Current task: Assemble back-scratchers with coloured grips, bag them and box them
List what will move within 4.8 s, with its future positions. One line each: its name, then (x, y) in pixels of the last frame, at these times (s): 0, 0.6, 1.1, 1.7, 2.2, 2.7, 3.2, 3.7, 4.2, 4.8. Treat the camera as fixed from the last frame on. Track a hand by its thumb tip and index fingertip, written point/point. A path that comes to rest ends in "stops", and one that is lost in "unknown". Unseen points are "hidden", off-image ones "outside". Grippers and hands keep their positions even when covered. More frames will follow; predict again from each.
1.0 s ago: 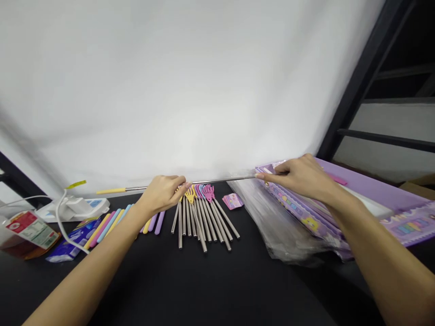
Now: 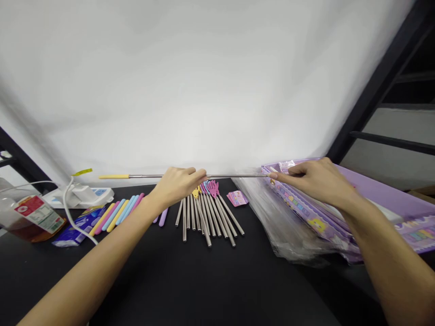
yellow telescopic back-scratcher: (212, 177) (206, 177) (203, 187) (214, 181) (210, 182) (207, 187) (206, 189) (206, 175) (228, 166) (233, 168)
left hand: (204, 178)/(196, 177) (194, 181)/(185, 178) (210, 190)/(208, 183) (202, 186)/(196, 185) (208, 187)/(201, 185) (210, 189)/(207, 189) (222, 192)/(217, 191) (192, 182)/(185, 182) (145, 175)/(146, 178) (146, 178)/(147, 179)
right hand: (272, 174)/(309, 184) (253, 176)/(275, 187) (232, 185)/(252, 195) (227, 185)/(245, 192) (229, 181)/(233, 182) (227, 185)/(228, 193) (224, 187)/(227, 195) (254, 160)/(259, 164) (313, 154)/(307, 156) (308, 157)/(312, 154)

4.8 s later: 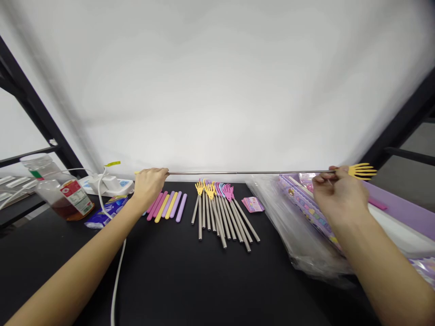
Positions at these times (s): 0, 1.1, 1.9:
yellow telescopic back-scratcher: (253, 173) (230, 191) (226, 203)
left hand: (167, 174)/(166, 175) (242, 191)/(225, 184) (249, 190)/(249, 200)
right hand: (336, 170)/(341, 167) (241, 187)/(239, 186) (282, 200)/(283, 194)

